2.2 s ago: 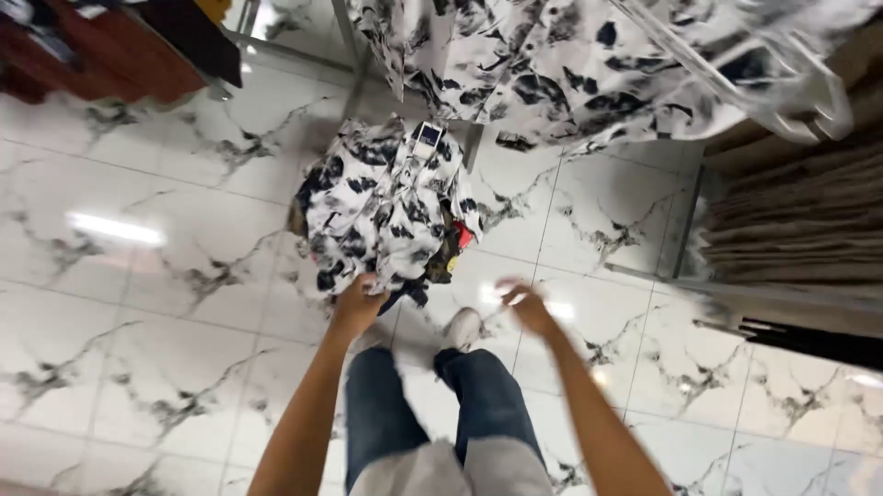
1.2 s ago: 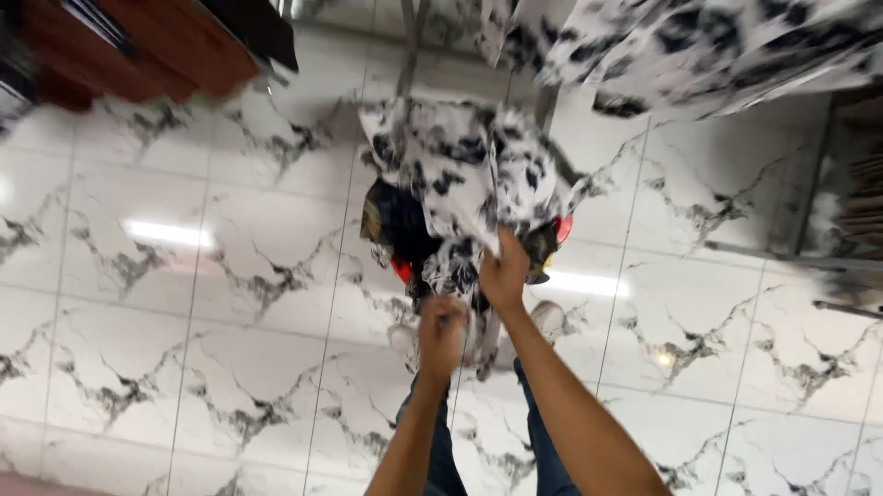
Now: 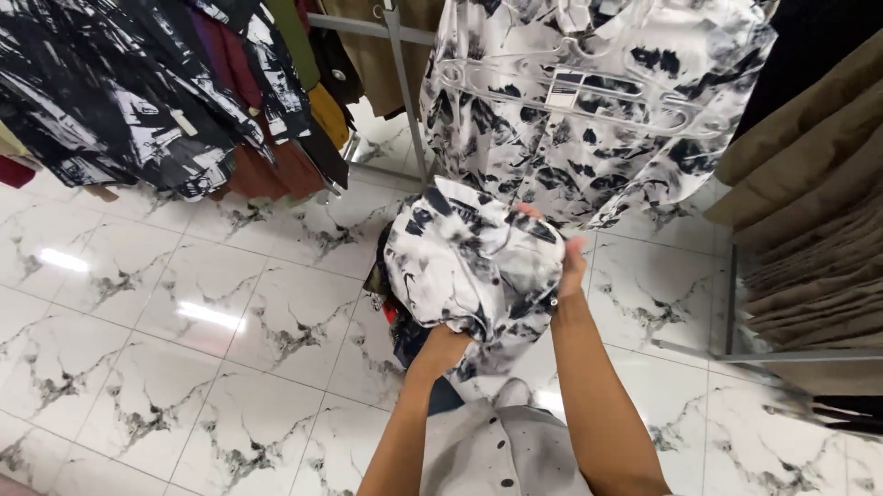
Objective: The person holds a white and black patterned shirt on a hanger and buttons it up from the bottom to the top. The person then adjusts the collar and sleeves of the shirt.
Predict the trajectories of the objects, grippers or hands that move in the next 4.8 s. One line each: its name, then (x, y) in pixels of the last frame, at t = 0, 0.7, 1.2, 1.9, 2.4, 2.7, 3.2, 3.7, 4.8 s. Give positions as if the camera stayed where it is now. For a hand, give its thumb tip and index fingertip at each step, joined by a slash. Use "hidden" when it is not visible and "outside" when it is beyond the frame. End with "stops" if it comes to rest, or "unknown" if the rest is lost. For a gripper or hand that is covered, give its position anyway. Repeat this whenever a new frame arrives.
white and black patterned shirt: (473, 273) (497, 233) (501, 241) (512, 229) (533, 227) (523, 227) (488, 184) (506, 184) (473, 181)
left hand: (457, 348)/(460, 354) (489, 286)/(472, 302) (472, 279)/(448, 292) (492, 175)/(504, 165) (463, 178)/(471, 186) (444, 188)/(440, 188) (387, 120)/(369, 133) (470, 128)/(483, 125) (473, 110)/(468, 114)
right hand: (550, 237)/(521, 235) (547, 200)/(525, 194) (555, 214)/(557, 205) (616, 168)/(612, 174) (669, 186)/(663, 170) (697, 180)/(679, 146) (640, 169)/(649, 155) (553, 121)/(556, 116) (557, 142)/(557, 152)

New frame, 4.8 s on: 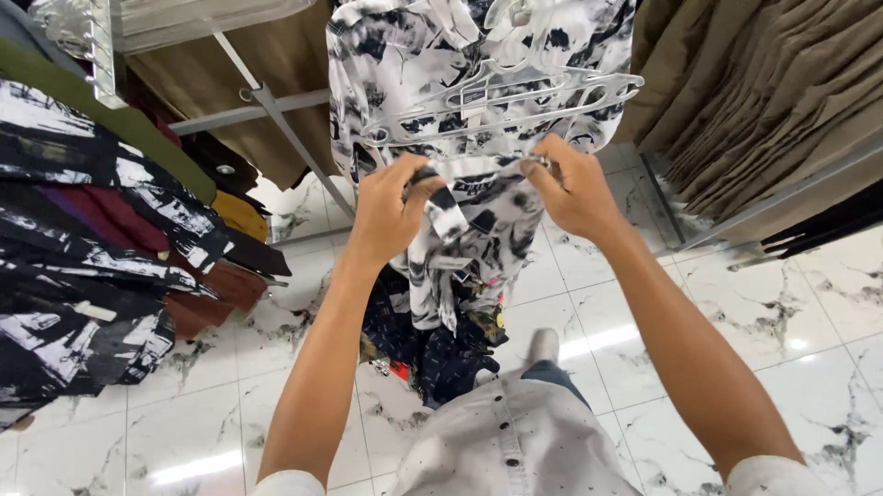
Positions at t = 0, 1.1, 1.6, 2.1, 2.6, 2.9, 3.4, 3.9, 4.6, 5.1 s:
white and black patterned shirt: (469, 234) (511, 199) (452, 217) (441, 199) (478, 182) (463, 195) (490, 216) (494, 232) (499, 221) (487, 193)
clear plastic hanger: (504, 102) (515, 88) (629, 105) (505, 150) (573, 106) (568, 127) (550, 140) (513, 167) (485, 156) (450, 138)
left hand: (444, 172)/(435, 176) (458, 140)/(462, 165) (383, 206)/(397, 180) (515, 170)/(525, 130) (374, 197)/(348, 162) (306, 190)/(315, 174) (439, 185)/(429, 166) (497, 191)/(502, 169) (423, 186)/(422, 184) (416, 165)/(415, 168)
right hand: (527, 163)/(530, 170) (527, 91)/(532, 95) (622, 112)/(595, 123) (519, 172)/(508, 164) (554, 146)/(543, 148) (571, 148)/(558, 155) (545, 172)/(538, 175) (523, 194)/(515, 183) (599, 150)/(595, 139) (611, 130)/(604, 113)

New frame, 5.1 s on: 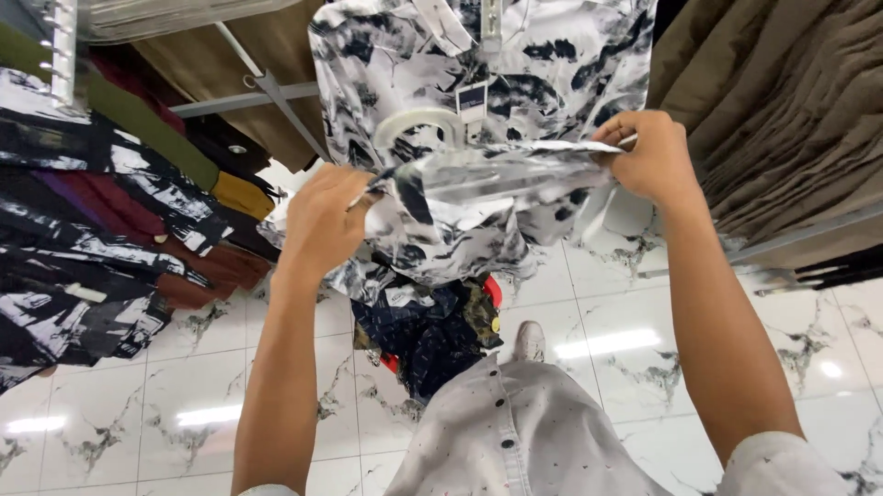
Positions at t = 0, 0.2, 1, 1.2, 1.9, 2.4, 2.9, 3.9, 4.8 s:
white and black patterned shirt: (455, 220) (453, 221) (483, 228) (500, 194) (498, 180) (478, 192) (497, 187) (497, 187) (489, 185)
clear plastic hanger: (428, 154) (419, 146) (466, 137) (505, 68) (490, 76) (499, 75) stops
left hand: (377, 189)/(377, 192) (377, 186)/(371, 191) (423, 183)/(420, 181) (452, 128)/(446, 108) (405, 151)/(405, 150) (333, 199)/(326, 188) (346, 235)/(332, 227) (372, 308)/(366, 301) (444, 333)/(442, 331)
right hand: (601, 160)/(594, 141) (602, 160)/(601, 145) (596, 179)/(590, 143) (602, 146)/(595, 123) (555, 117)/(552, 99) (626, 154)/(651, 120) (654, 163)/(667, 160) (636, 260)/(642, 249) (515, 299)/(522, 296)

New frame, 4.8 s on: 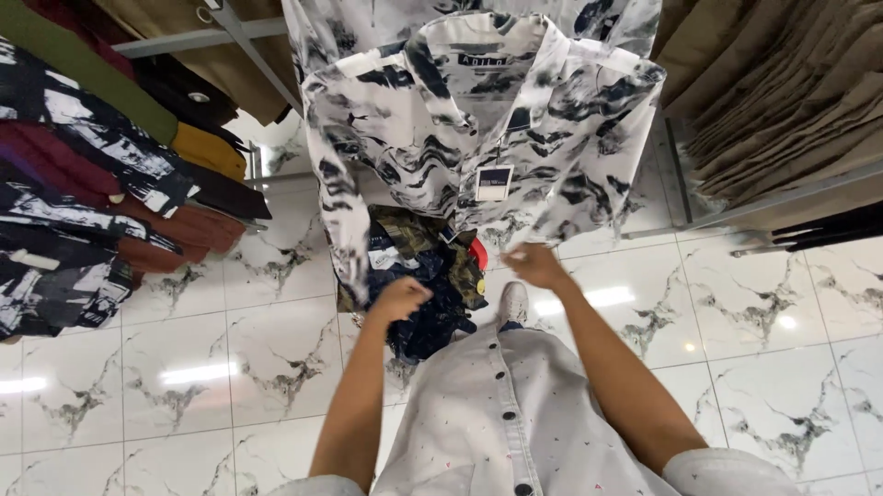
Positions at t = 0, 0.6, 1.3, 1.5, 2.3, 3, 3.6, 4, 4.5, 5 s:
white and black patterned shirt: (476, 138) (482, 118) (471, 143) (471, 152) (484, 242) (490, 332) (477, 390) (476, 441) (480, 442) (486, 422)
left hand: (428, 294)/(425, 293) (437, 297)/(434, 293) (480, 237)/(477, 225) (477, 261)/(478, 254) (491, 383)/(495, 385) (476, 477)/(479, 485) outside outside outside outside
right hand: (501, 260)/(508, 256) (484, 146)/(506, 150) (476, 230)/(483, 231) (473, 288)/(499, 236) (505, 380)/(508, 359) outside/(512, 472) outside outside outside outside

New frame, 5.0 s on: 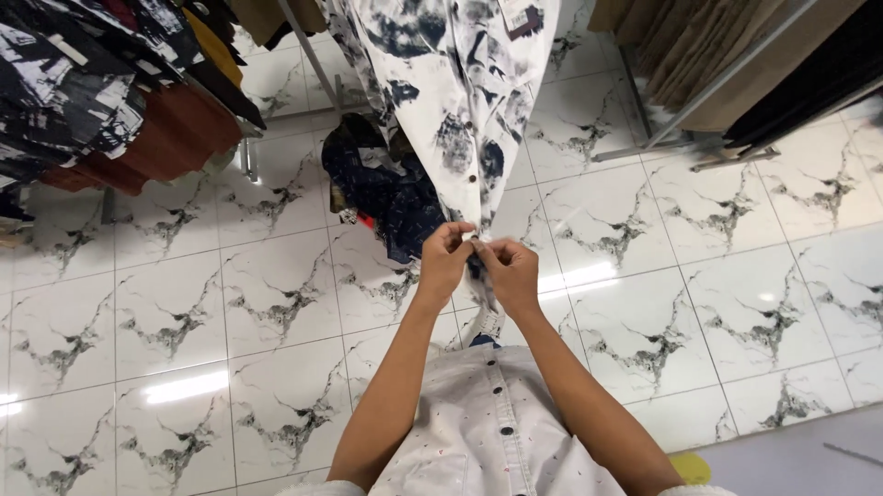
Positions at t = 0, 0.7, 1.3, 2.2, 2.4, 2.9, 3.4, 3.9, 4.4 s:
white and black patterned shirt: (462, 96) (456, 108) (450, 102) (450, 93) (451, 91) (452, 85) (449, 80) (451, 84) (449, 87)
left hand: (476, 242)/(475, 227) (445, 233)/(452, 231) (457, 227)/(463, 221) (471, 226)/(466, 218) (464, 224)/(465, 220) (460, 217)/(461, 212) (456, 217)/(460, 217) stops
right hand: (476, 245)/(477, 250) (497, 234)/(492, 225) (470, 233)/(473, 231) (476, 238)/(470, 229) (473, 239)/(466, 229) (468, 227)/(465, 217) (471, 215)/(466, 211) (462, 223)/(464, 213) (459, 219)/(458, 226)

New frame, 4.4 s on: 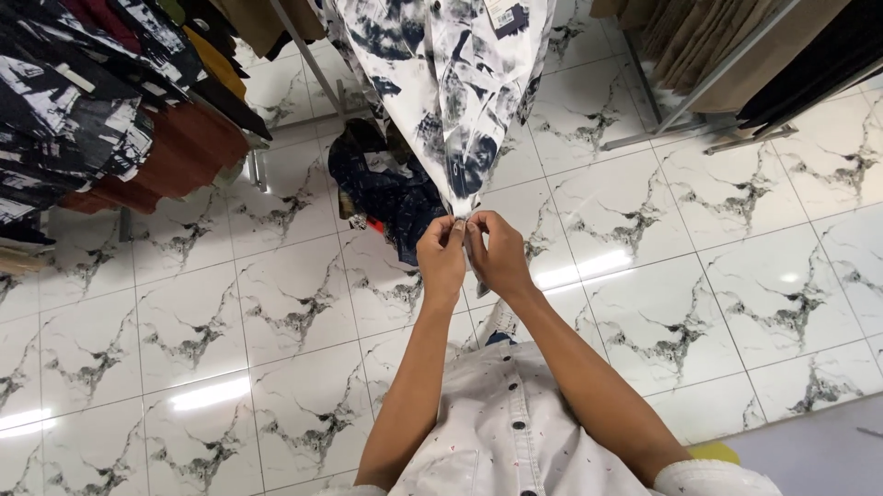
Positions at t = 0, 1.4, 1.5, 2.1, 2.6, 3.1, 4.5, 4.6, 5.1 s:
white and black patterned shirt: (453, 90) (453, 53) (453, 52) (470, 44) (486, 46) (461, 45) (439, 35) stops
left hand: (462, 224)/(466, 222) (461, 181)/(455, 160) (470, 183)/(465, 152) (492, 179)/(491, 176) (499, 159)/(504, 161) (476, 153)/(478, 148) (455, 138)/(457, 138) stops
right hand: (469, 222)/(469, 229) (476, 180)/(478, 180) (478, 179)/(483, 182) (507, 177)/(506, 184) (510, 159)/(510, 166) (496, 157)/(485, 154) (470, 145)/(465, 135) stops

